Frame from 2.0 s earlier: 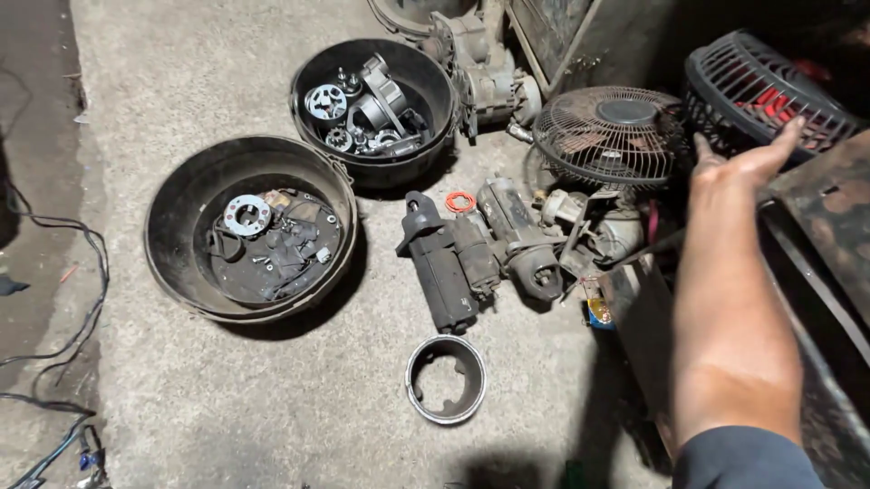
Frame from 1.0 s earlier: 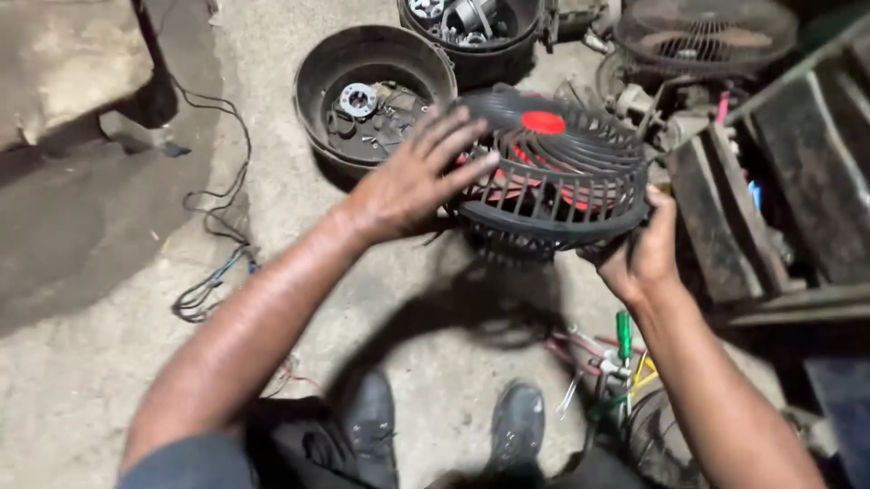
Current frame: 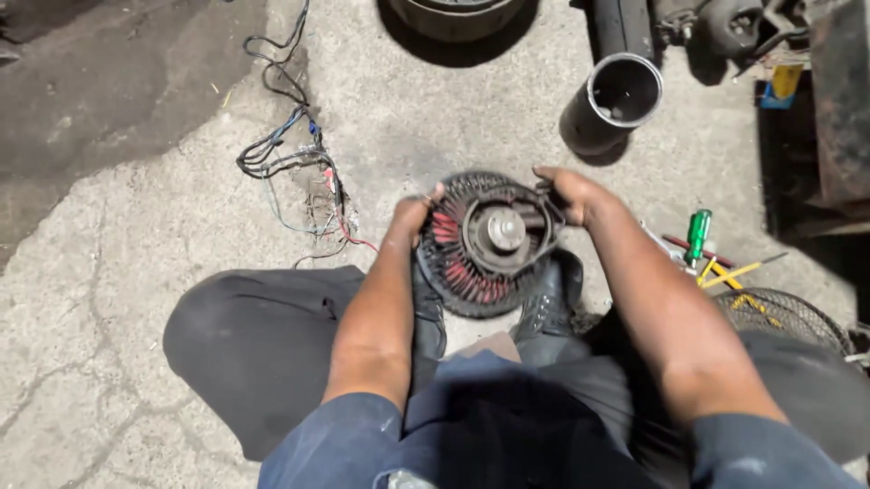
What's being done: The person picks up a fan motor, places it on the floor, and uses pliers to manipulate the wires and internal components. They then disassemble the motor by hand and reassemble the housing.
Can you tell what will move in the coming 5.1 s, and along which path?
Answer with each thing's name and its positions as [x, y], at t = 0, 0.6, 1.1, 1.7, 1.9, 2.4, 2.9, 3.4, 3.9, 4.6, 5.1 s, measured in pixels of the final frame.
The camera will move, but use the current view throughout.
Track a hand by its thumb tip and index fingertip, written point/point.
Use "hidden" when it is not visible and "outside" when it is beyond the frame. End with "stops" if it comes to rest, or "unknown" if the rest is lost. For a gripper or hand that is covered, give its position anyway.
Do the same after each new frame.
small black caged fan with red blades: [485, 242] [493, 251] [504, 258] [504, 268] [503, 260] [502, 259] [502, 260] [501, 260] [495, 268] [482, 275] [486, 272]
pliers with pink-red handles: [669, 251] [669, 251] [669, 251] [669, 251] [669, 251] [669, 251] [669, 251] [636, 230] [592, 233] [536, 230] [509, 226]
left hand: [440, 186]/[440, 196] [463, 175]/[459, 172] [504, 185]/[500, 179] [511, 209]/[514, 199] [516, 206]/[517, 196] [488, 185]/[483, 187] [491, 196]/[488, 199] [498, 220]/[496, 214] [497, 231]/[493, 215] [501, 235]/[492, 229] [505, 232]/[488, 229]
right hand: [534, 174]/[526, 189] [538, 219]/[530, 224] [548, 232]/[540, 233] [524, 202]/[530, 188] [525, 195]/[527, 194] [515, 215]/[517, 208] [531, 208]/[535, 207] [620, 245]/[638, 235] [596, 252]/[619, 237] [576, 254]/[558, 242] [565, 237]/[540, 231]

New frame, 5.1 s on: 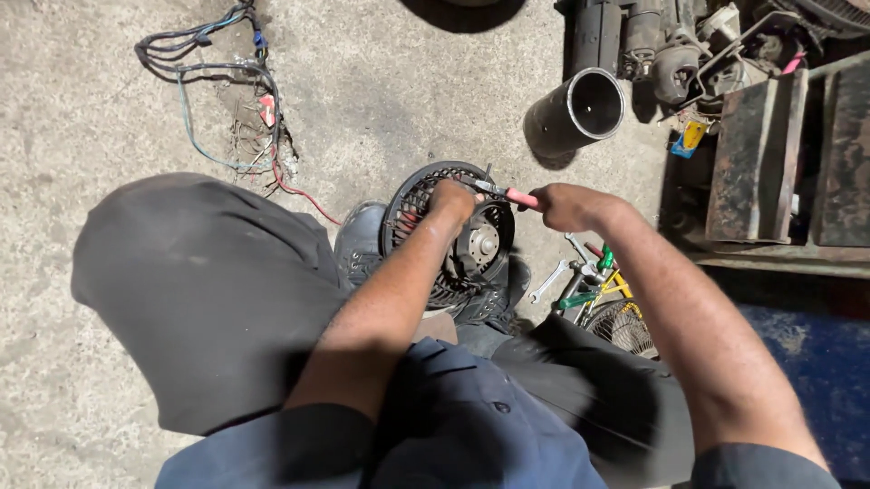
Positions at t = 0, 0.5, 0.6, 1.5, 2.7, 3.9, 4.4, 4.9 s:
pliers with pink-red handles: [517, 197] [506, 199] [507, 201] [568, 191] [542, 201] [534, 217] [560, 214] [539, 202]
short piece of black wire sleeve: [488, 170] [478, 171] [478, 173] [527, 150] [666, 142] stops
left hand: [483, 197]/[464, 190] [479, 195]/[466, 194] [478, 194]/[467, 194] [481, 195]/[466, 191] [493, 179]/[493, 170] [483, 179]/[484, 186] [490, 180]/[497, 185] [494, 186]/[490, 176]
right hand: [553, 216]/[526, 204] [546, 219]/[519, 204] [546, 222]/[527, 209] [577, 238]/[560, 228] [548, 242]/[538, 224] [550, 237]/[542, 234] [557, 240]/[538, 228] [555, 245]/[551, 219]

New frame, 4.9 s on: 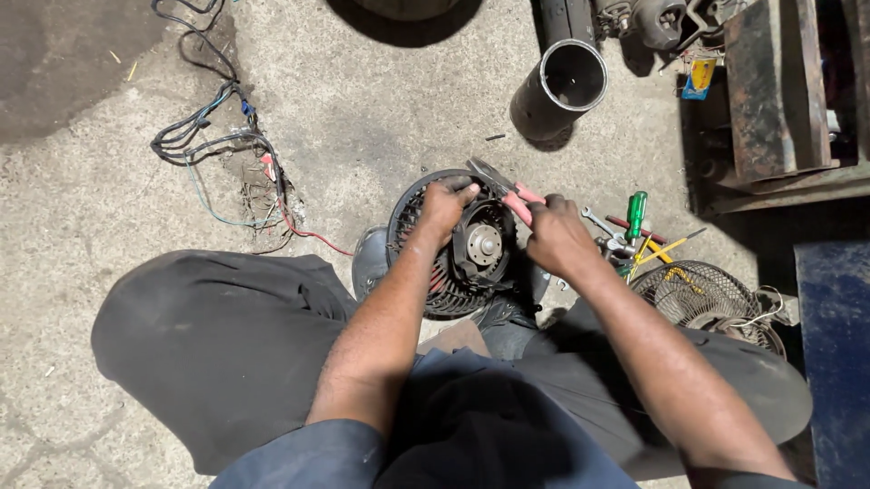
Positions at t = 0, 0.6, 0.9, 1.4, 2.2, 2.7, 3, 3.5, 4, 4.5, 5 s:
small black caged fan with red blades: [455, 244] [454, 245] [455, 247] [459, 243] [470, 238] [475, 238] [476, 233] [472, 221] [476, 225] stops
pliers with pink-red handles: [514, 197] [507, 201] [510, 202] [527, 205] [599, 221] [601, 231] stops
black test cable with bulb and coloured leads: [232, 139] [232, 139] [232, 139] [232, 139] [232, 139] [232, 139] [232, 139] [232, 139] [232, 139] [256, 94] [259, 85]
left hand: [478, 188]/[474, 179] [477, 192]/[478, 186] [477, 190]/[476, 184] [478, 189]/[482, 183] [473, 180]/[469, 174] [456, 178]/[452, 173] [311, 159]/[307, 155] [282, 225]/[273, 224] [262, 193]/[263, 201] [237, 150]/[232, 146] [274, 121]/[254, 100]
right hand: [543, 236]/[535, 211] [541, 237]/[540, 215] [544, 220]/[540, 206] [548, 225]/[533, 222] [591, 230]/[601, 219] [485, 173]/[488, 173] [492, 167]/[495, 159] [490, 159]/[494, 158] [495, 163]/[497, 163] stops

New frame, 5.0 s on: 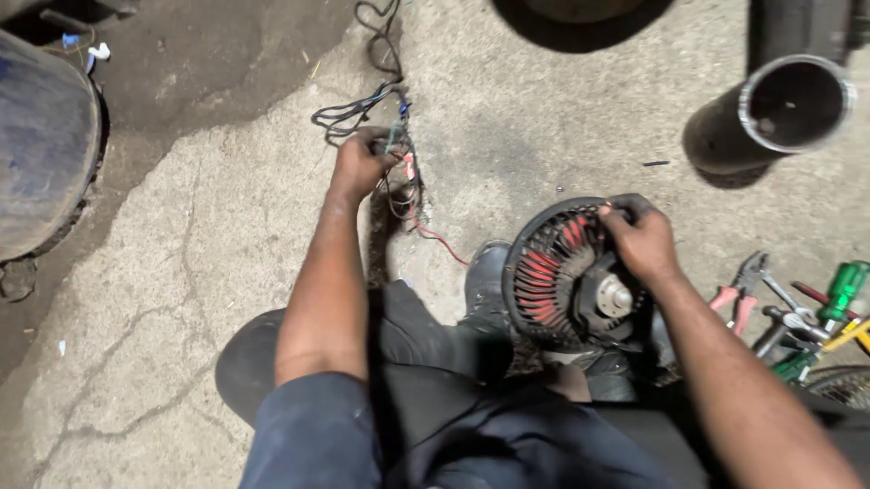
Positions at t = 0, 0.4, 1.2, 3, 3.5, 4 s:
small black caged fan with red blades: [579, 274] [569, 286] [562, 286] hidden [558, 284] [561, 279]
black test cable with bulb and coloured leads: [383, 125] [488, 278] [466, 215] hidden [522, 194] [523, 173]
left hand: [391, 154]/[378, 134] [510, 233]/[519, 214] [520, 242]/[540, 226] unknown
right hand: [605, 210]/[607, 208] [590, 212]/[589, 202] [591, 218]/[586, 209] unknown

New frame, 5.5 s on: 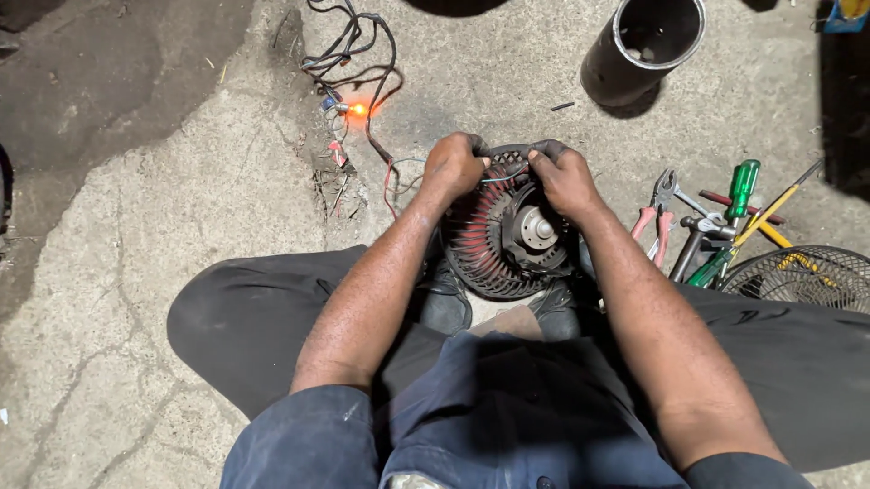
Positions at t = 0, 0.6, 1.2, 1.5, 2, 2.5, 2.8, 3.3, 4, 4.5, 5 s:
black test cable with bulb and coloured leads: [356, 98] [354, 103] [353, 104] [355, 104] [353, 106] [356, 105] [353, 106] [349, 112] [336, 126] [315, 121] [332, 128]
left hand: [489, 161]/[486, 154] [489, 163]/[482, 154] [487, 166]/[478, 155] [486, 166]/[479, 156] [485, 166]/[476, 156] [484, 167]/[477, 157] [480, 170]/[470, 162] [471, 186]/[470, 172] [407, 213]/[407, 211] [385, 150]/[387, 156] [479, 185]/[476, 175]

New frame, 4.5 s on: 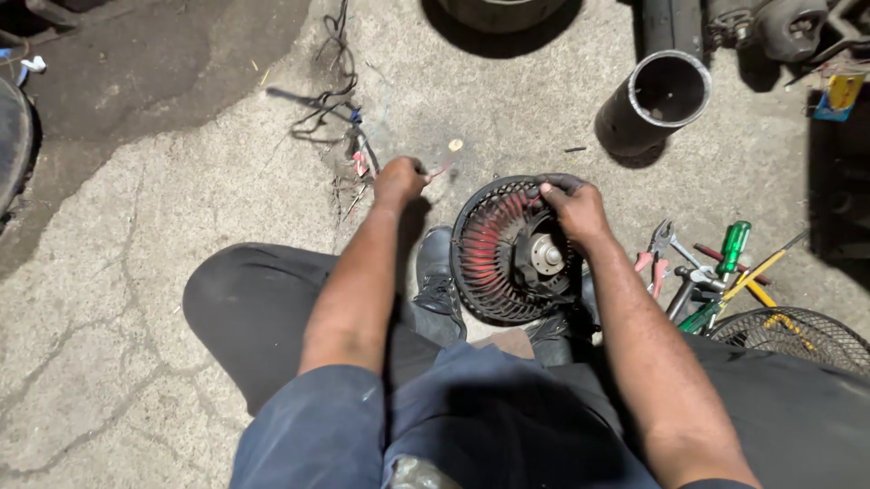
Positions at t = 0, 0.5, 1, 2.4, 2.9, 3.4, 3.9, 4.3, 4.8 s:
black test cable with bulb and coloured leads: [348, 128] [367, 135] [365, 142] [362, 143] [362, 143] [363, 143] [346, 154] [344, 140] [342, 141]
left hand: [408, 165]/[409, 170] [496, 209]/[493, 199] [500, 199]/[489, 186] [501, 186]/[496, 180] [503, 187]/[493, 177] [503, 188]/[493, 178] [480, 186]/[475, 179] [416, 160]/[398, 166] [335, 154]/[342, 164]

